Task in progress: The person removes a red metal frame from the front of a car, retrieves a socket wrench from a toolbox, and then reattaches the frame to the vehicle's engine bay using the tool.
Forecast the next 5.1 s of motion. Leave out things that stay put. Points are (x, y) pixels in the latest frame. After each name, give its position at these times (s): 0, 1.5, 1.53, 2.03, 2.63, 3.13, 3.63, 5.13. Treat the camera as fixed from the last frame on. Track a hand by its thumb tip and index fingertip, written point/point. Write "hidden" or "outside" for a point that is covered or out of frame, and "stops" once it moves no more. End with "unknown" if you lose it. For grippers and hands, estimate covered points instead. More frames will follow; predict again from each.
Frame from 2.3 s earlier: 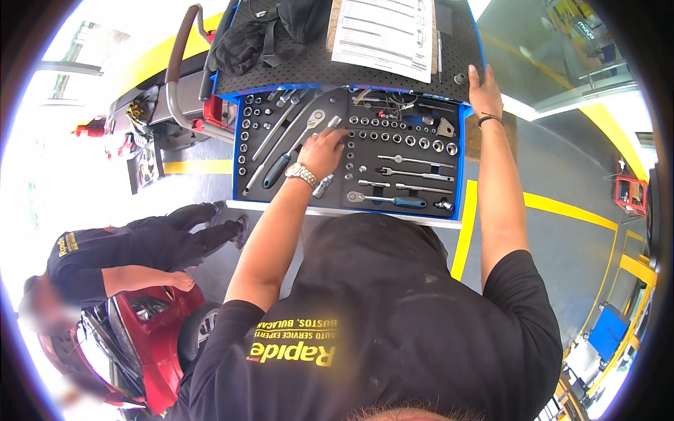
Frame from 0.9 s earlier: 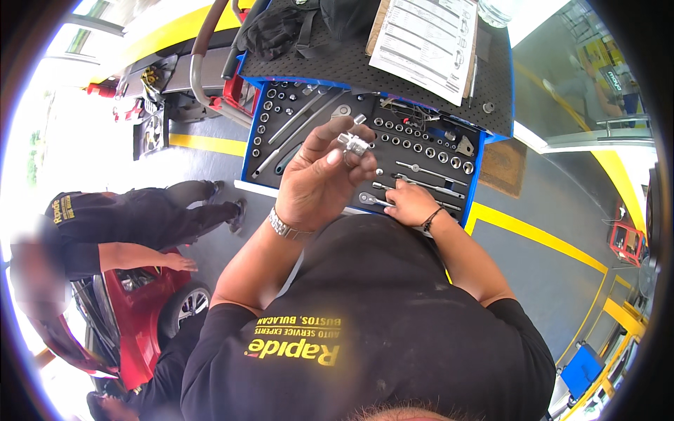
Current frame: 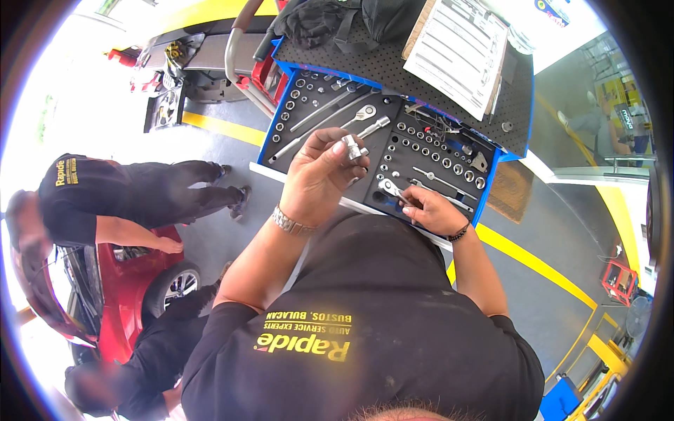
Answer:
ratchet wrench with dark handle: (400, 196) (420, 191) (413, 191) (294, 241) (198, 335) (168, 320) (147, 318) (172, 93)
chrome socket with extension: (354, 148) (402, 160) (392, 161) (280, 217) (199, 322) (174, 320) (149, 328) (169, 71)
left hand: (337, 148)/(342, 138) (401, 152)/(402, 164) (388, 148)/(391, 163) (272, 210)/(283, 215) (198, 315)/(199, 311) (168, 319)/(169, 310) (145, 341)/(144, 334) (167, 78)/(174, 75)
right hand: (402, 212)/(405, 207) (425, 193)/(423, 184) (414, 193)/(411, 179) (299, 245)/(274, 234) (206, 338)/(191, 333) (175, 320)/(161, 323) (153, 317)/(144, 318) (166, 71)/(172, 68)

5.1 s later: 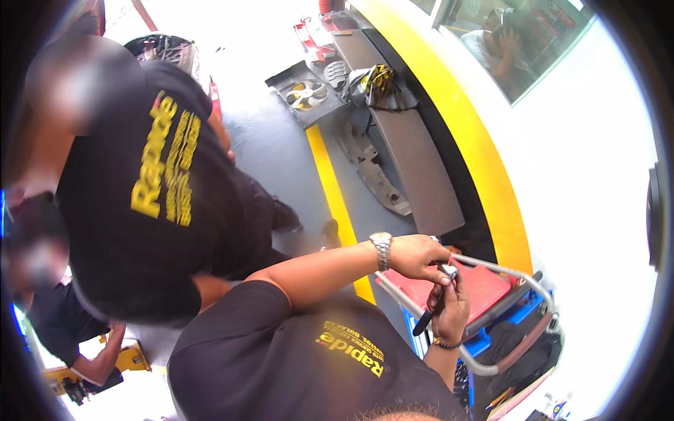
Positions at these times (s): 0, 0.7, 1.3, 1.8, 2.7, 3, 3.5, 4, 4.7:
ratchet wrench with dark handle: (430, 314) (433, 124) (334, 54) (237, 41) (161, 31) (153, 45) (141, 53) (127, 81) hidden
chrome socket with extension: (447, 269) (424, 111) (317, 39) (221, 46) (152, 44) (141, 50) (139, 64) (139, 78) (144, 79)
red metal frame: (151, 79) (151, 79) (151, 79) (151, 79) (151, 79) (152, 77) (157, 84) (165, 88) (167, 91)
left hand: (442, 286)/(440, 266) (431, 121)/(415, 122) (326, 36)/(314, 46) (228, 37)/(222, 48) (163, 60)/(160, 63) (150, 95)/(149, 104) (152, 109)/(150, 122) (152, 114)/(153, 122) (153, 115)/(154, 124)
right hand: (451, 281)/(448, 262) (434, 116)/(425, 103) (325, 43)/(315, 40) (235, 42)/(220, 45) (162, 34)/(155, 38) (154, 49)/(144, 52) (140, 58)/(137, 60) (130, 84)/(131, 85) (132, 87)/(133, 87)

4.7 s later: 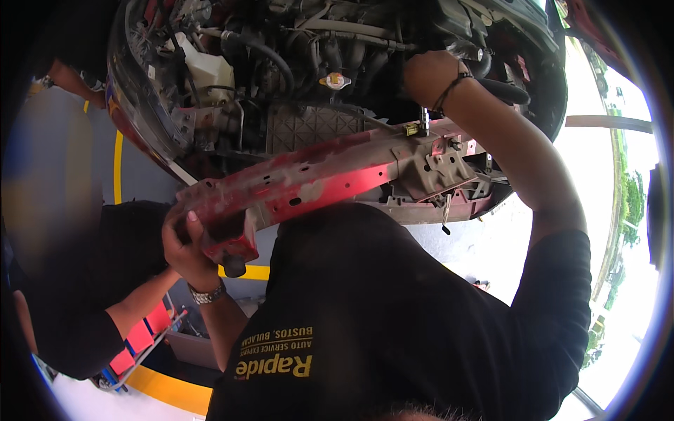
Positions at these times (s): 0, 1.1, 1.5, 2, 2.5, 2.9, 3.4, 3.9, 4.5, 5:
ratchet wrench with dark handle: hidden hidden (417, 81) (414, 83) (421, 68) (524, 110) (496, 228) (509, 185) (504, 189) (499, 193)
chrome socket with extension: (424, 120) (423, 121) (422, 117) (421, 119) (423, 110) (491, 94) (505, 182) (498, 160) (500, 155) (502, 155)
red metal frame: (360, 169) (354, 171) (360, 178) (360, 177) (358, 168) (382, 150) stops
left hand: (191, 214)/(184, 209) (181, 219)/(181, 216) (172, 226)/(174, 224) (174, 220)/(176, 215) (177, 217)/(178, 210) (211, 184)/(190, 152) (411, 125)/(413, 121) (401, 124)/(398, 121) (405, 118)/(391, 110) (393, 116)/(393, 106)
right hand: (417, 84)/(421, 84) (415, 85)/(423, 86) (404, 93)/(415, 88) (416, 106)/(417, 91) (426, 93)/(420, 88) (512, 104)/(510, 97) (512, 209)/(515, 197) (507, 183)/(509, 173) (511, 172)/(511, 164) (514, 171)/(513, 163)

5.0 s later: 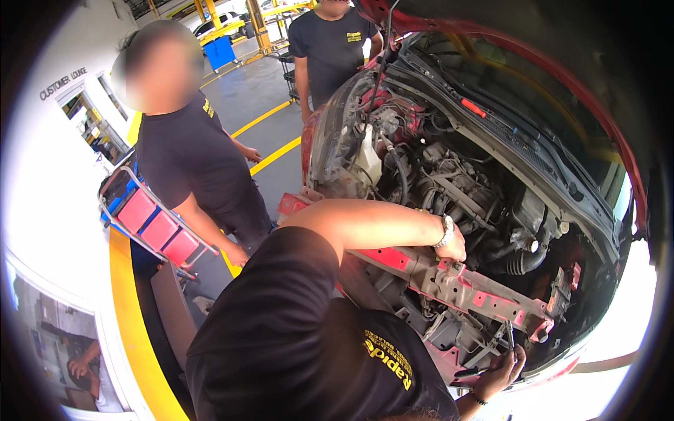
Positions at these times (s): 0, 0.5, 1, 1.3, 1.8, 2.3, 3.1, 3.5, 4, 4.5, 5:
ratchet wrench with dark handle: (490, 368) (504, 361) (508, 354) (514, 331) (506, 339) (500, 336) (491, 333) (490, 336) (490, 335) (495, 332) (487, 338)
chrome socket with extension: (511, 335) (507, 331) (535, 323) (528, 299) (524, 304) (515, 303) (502, 303) (502, 305) stops
left hand: (445, 262)/(450, 257) (447, 267)/(444, 259) (450, 260)/(438, 250) (448, 262)/(439, 251) (449, 264)/(441, 258) (443, 262)/(444, 262) (458, 268)/(445, 259) (451, 267)/(452, 261) (455, 265)/(447, 256) (454, 266)/(444, 255) (444, 262)/(443, 260)
right hand: (515, 352)/(518, 346) (509, 353)/(512, 342) (527, 344)/(537, 328) (518, 322)/(529, 306) (517, 327)/(527, 310) (509, 323)/(519, 308) (496, 322)/(505, 307) (496, 326)/(506, 309) (496, 323)/(506, 309) (494, 328)/(505, 311) (491, 326)/(501, 313)

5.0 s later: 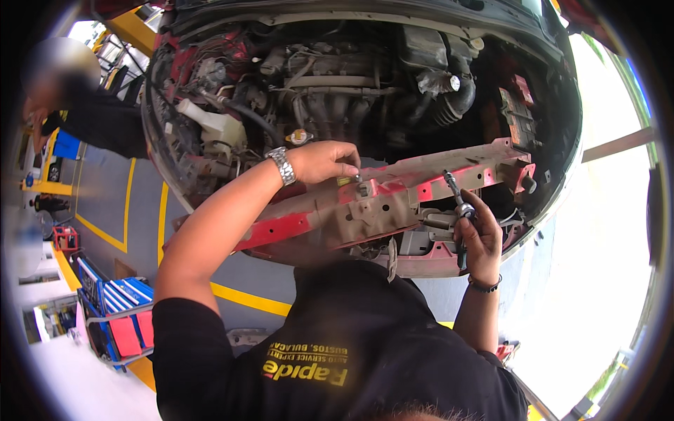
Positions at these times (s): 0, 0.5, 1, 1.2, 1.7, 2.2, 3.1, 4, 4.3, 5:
ratchet wrench with dark handle: (463, 234) (462, 229) (463, 223) (462, 222) (463, 215) (460, 216) (460, 218) (459, 214) (462, 218) (440, 219)
chrome socket with extension: (454, 188) (453, 188) (453, 184) (453, 184) (453, 177) (452, 176) (451, 177) (451, 176) (453, 176) (437, 183)
red metal frame: (350, 210) (350, 210) (350, 210) (350, 210) (350, 210) (350, 210) (350, 210) (350, 210) (350, 210) (328, 200)
yellow sensor on a cable: (344, 180) (344, 180) (344, 180) (344, 180) hidden hidden (348, 182) (265, 81) (158, 79) (151, 206)
small metal bolt: (358, 177) (357, 182) (357, 188) (358, 188) hidden hidden (357, 189) (263, 67) (151, 69) hidden
left hand: (356, 175)/(354, 171) (366, 179)/(344, 180) (369, 175)/(352, 177) (354, 186)/(356, 181) (369, 179)/(350, 178) (363, 184)/(350, 175) (351, 193)/(339, 180) (243, 66)/(264, 66) (140, 77)/(158, 66) (143, 204)/(148, 200)
right hand: (460, 219)/(464, 192) (461, 223)/(463, 200) (463, 217)/(466, 198) (465, 216)/(466, 197) (464, 209)/(467, 188) (464, 208)/(467, 186) (462, 208)/(465, 188) (461, 209)/(465, 185) (465, 206)/(468, 184) (404, 227)/(443, 190)

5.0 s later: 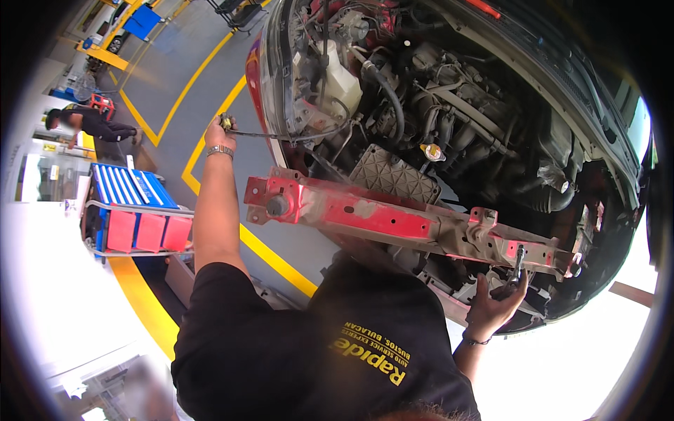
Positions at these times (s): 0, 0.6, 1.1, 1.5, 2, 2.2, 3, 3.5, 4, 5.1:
ratchet wrench with dark handle: (507, 289) (502, 298) (503, 299) hidden hidden hidden (470, 312) (463, 317) (462, 316) (458, 310)
chrome socket with extension: (519, 261) (515, 265) (520, 268) (519, 270) (519, 274) (514, 280) (498, 298) (490, 303) (490, 301) (486, 297)
red metal frame: (432, 224) (419, 230) (420, 231) (419, 223) (414, 231) (402, 224) (428, 245) (444, 258) (446, 256) (442, 249)
yellow sensor on a cable: (225, 123) (253, 146) (257, 145) (270, 144) (259, 156) (280, 155) hidden hidden hidden hidden
small metal bolt: hidden hidden hidden hidden hidden hidden (381, 107) (472, 235) hidden (468, 236)
left hand: (216, 116)/(223, 114) (245, 140)/(252, 141) (251, 142)/(254, 141) (262, 142)/(266, 143) (254, 151)/(255, 153) (253, 153)/(252, 156) (369, 101)/(365, 84) (465, 231)/(472, 225) stops
right hand: (477, 280)/(520, 269) (481, 289)/(515, 276) (487, 292)/(514, 281) (489, 279)/(506, 280) (480, 269)/(500, 272) (476, 264)/(498, 268) (451, 299)/(478, 306) (440, 302)/(471, 310) (441, 301)/(472, 307) (437, 296)/(466, 301)

